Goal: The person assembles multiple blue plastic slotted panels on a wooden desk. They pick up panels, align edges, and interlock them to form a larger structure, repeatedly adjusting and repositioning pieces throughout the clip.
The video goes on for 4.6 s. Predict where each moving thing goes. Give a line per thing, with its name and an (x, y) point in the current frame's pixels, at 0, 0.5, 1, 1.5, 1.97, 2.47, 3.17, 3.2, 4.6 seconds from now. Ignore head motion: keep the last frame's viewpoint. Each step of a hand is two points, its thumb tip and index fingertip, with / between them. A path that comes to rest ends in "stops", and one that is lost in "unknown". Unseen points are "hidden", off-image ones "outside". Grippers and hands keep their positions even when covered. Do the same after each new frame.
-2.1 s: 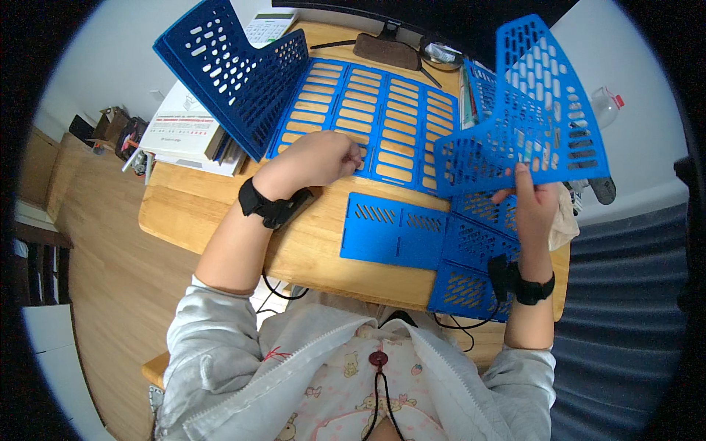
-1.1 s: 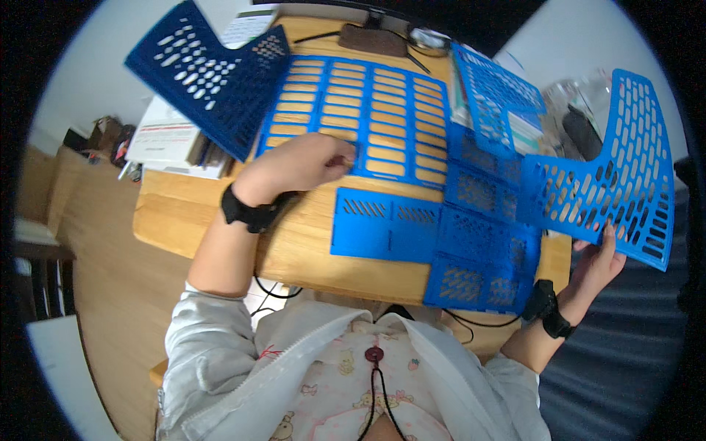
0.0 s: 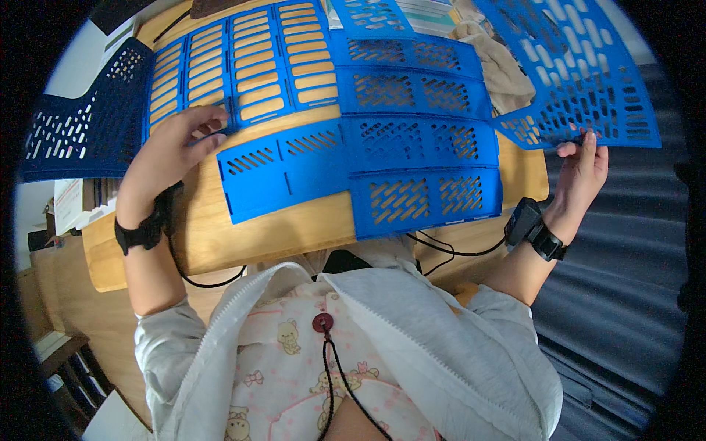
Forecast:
blue L-shaped slotted divider: (579, 83) (615, 117) (629, 142) (646, 155) (666, 170) (674, 148) (534, 5) (529, 1) (627, 80)
large blue panel with diagonal slots: (417, 119) (417, 119) (418, 115) (433, 113) (503, 100) (328, 43) (236, 167) (237, 167) (309, 172)
left hand: (222, 136)/(226, 116) (373, 222)/(390, 207) (395, 225)/(401, 216) (410, 212)/(416, 207) (317, 210)/(312, 190) (98, 209)/(101, 147) (148, 268)/(152, 255) (151, 267)/(155, 255) (200, 238)/(206, 216)
right hand: (591, 135)/(585, 127) (612, 162)/(607, 156) (618, 187)/(615, 179) (631, 198)/(625, 192) (641, 208)/(636, 200) (651, 192)/(647, 177) (580, 72)/(573, 51) (574, 65)/(565, 43) (629, 122)/(631, 107)

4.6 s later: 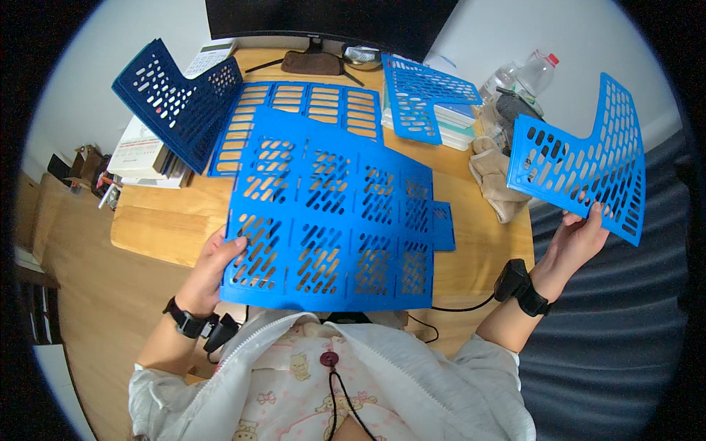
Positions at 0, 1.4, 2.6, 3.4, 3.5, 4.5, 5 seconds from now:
blue L-shaped slotted divider: (598, 168) (588, 180) (518, 170) (513, 168) (514, 165) (518, 164) (520, 163)
large blue panel with diagonal slots: (347, 220) (439, 216) stops
narrow blue slotted strip: (440, 225) (440, 225) (352, 219) (341, 214) (337, 211) (265, 217) (263, 216)
left hand: (245, 239)/(254, 227) (383, 253)/(379, 241) (297, 251)/(313, 189) (274, 241)/(294, 184) (265, 242)/(285, 184) (193, 248)/(205, 192) (193, 246)/(210, 189)
right hand: (597, 203)/(601, 190) (585, 213)/(588, 205) (532, 204)/(528, 190) (517, 202)/(511, 192) (519, 202)/(514, 191) (526, 199)/(525, 186) (525, 198)/(526, 185)

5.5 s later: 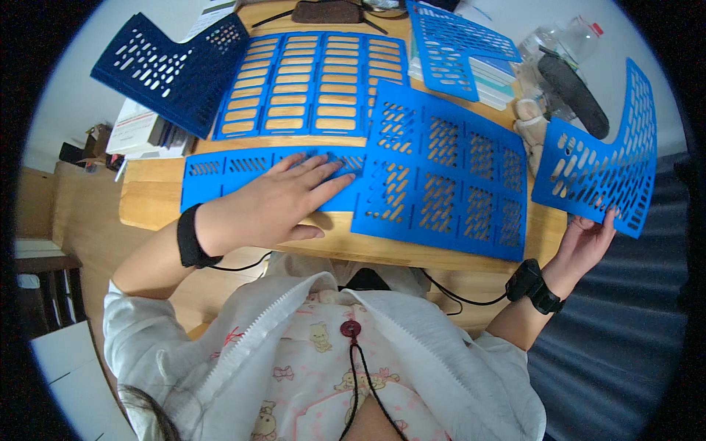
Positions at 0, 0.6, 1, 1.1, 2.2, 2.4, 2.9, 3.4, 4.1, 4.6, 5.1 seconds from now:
blue L-shaped slotted divider: (613, 171) (633, 211) (590, 169) (580, 159) (569, 158) (565, 159) (556, 153) (630, 215) (629, 225) (625, 224) (599, 180)
large blue panel with diagonal slots: (458, 179) (458, 179) (458, 179) (458, 179) (458, 179) (458, 179) (458, 179) (472, 188) (481, 206) (493, 209) (490, 205)
narrow blue slotted strip: (270, 171) (281, 171) (284, 171) (284, 170) (265, 171) (261, 171) (252, 173) stops
left hand: (315, 226)/(347, 175) (345, 235)/(375, 181) unknown
right hand: (612, 215)/(615, 198) (622, 248)/(628, 235) (583, 199)/(590, 193) (575, 194)/(583, 185) (570, 189)/(575, 180) (567, 187)/(571, 178) (560, 186)/(565, 177) (623, 246)/(628, 242) (623, 258)/(630, 254) (620, 255)/(626, 248) (596, 229)/(604, 216)

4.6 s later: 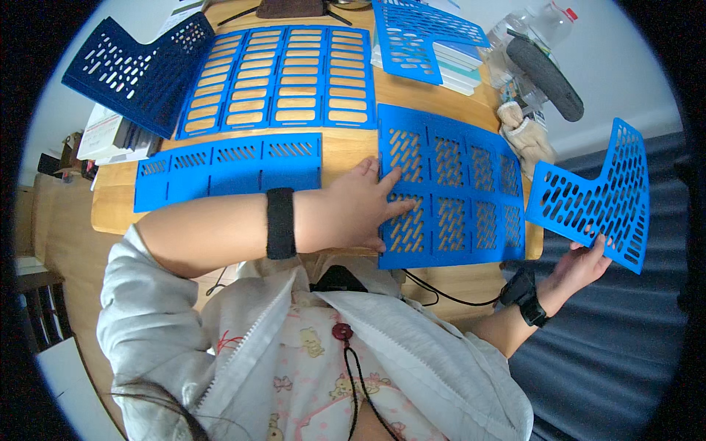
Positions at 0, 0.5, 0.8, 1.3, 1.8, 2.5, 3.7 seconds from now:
blue L-shaped slotted divider: (604, 204) (575, 160) (555, 125) (483, 54) (469, 40) (457, 26) (301, 32)
left hand: (379, 244)/(414, 203) (356, 230)/(384, 172) (258, 177)/(273, 113) (241, 208)/(265, 129) (234, 205)/(266, 132) (237, 204)/(264, 136) unknown
right hand: (601, 236)/(608, 229) (574, 209)/(582, 196) (562, 183)/(571, 162) (496, 96)/(498, 81) (490, 79)/(491, 68) (479, 72)/(474, 57) (345, 50)/(346, 53)

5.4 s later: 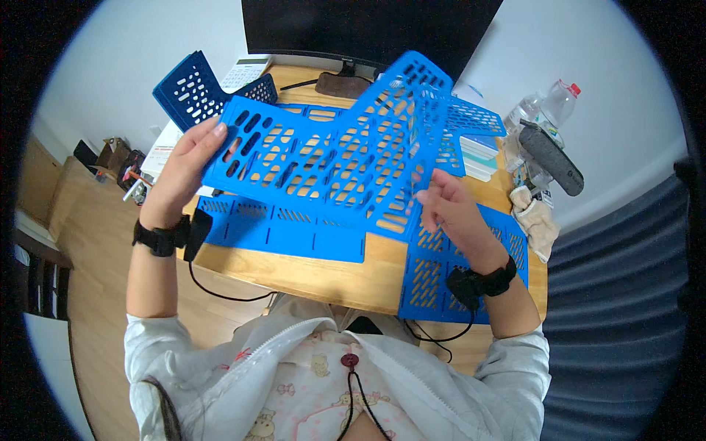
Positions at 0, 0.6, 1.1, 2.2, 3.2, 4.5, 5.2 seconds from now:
blue L-shaped slotted divider: (353, 154) (310, 124) (276, 172) (309, 139) (264, 102) (265, 113) (265, 108)
blue L-shaped slotted divider: (455, 121) (455, 121) (455, 121) (497, 170) (470, 201) (384, 149) (408, 144)
left hand: (221, 121)/(236, 133) (238, 105)/(248, 91) (216, 67)/(239, 85) (259, 74)/(283, 80) (210, 98)/(202, 77) (214, 97)/(209, 80) (210, 99)/(200, 80)
right hand: (419, 194)/(412, 185) (400, 199)/(391, 195) (447, 185)/(455, 157) (635, 195)/(610, 168) (588, 156)/(571, 158) (523, 162)/(528, 148) (537, 168)/(539, 161)

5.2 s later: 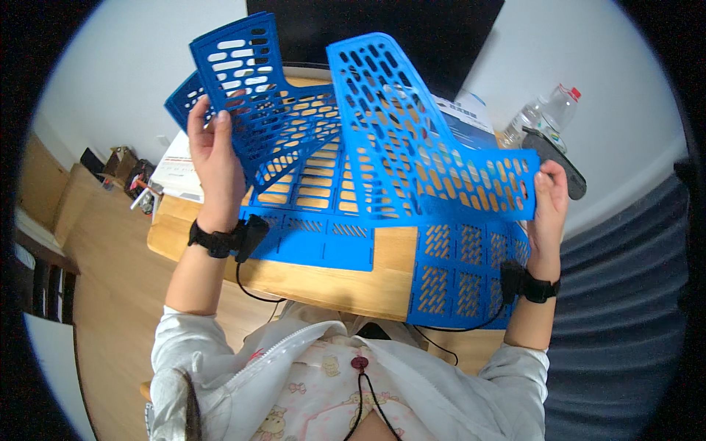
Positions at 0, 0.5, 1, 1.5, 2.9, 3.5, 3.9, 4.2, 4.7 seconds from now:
blue L-shaped slotted divider: (276, 121) (276, 122) (269, 126) (221, 112) (210, 152) (252, 155) (261, 170) (263, 176) (254, 185)
blue L-shaped slotted divider: (414, 154) (438, 194) (440, 194) (486, 186) (484, 186) (538, 218) (547, 208) (533, 184) (497, 179)
left hand: (222, 112)/(210, 93) (225, 115)/(214, 95) (224, 116)/(212, 97) (161, 125)/(149, 110) (123, 171)/(118, 154) (150, 154)/(154, 140) (175, 143)/(179, 124) (178, 143)/(184, 125) (182, 142)/(188, 123)
right hand: (539, 174)/(541, 167) (553, 198)/(553, 192) (553, 199)/(554, 194) (585, 213)/(579, 204) (586, 188)/(593, 169) (629, 239)/(640, 231) (633, 245)/(642, 238) (622, 223)/(630, 214) (595, 190)/(601, 181)

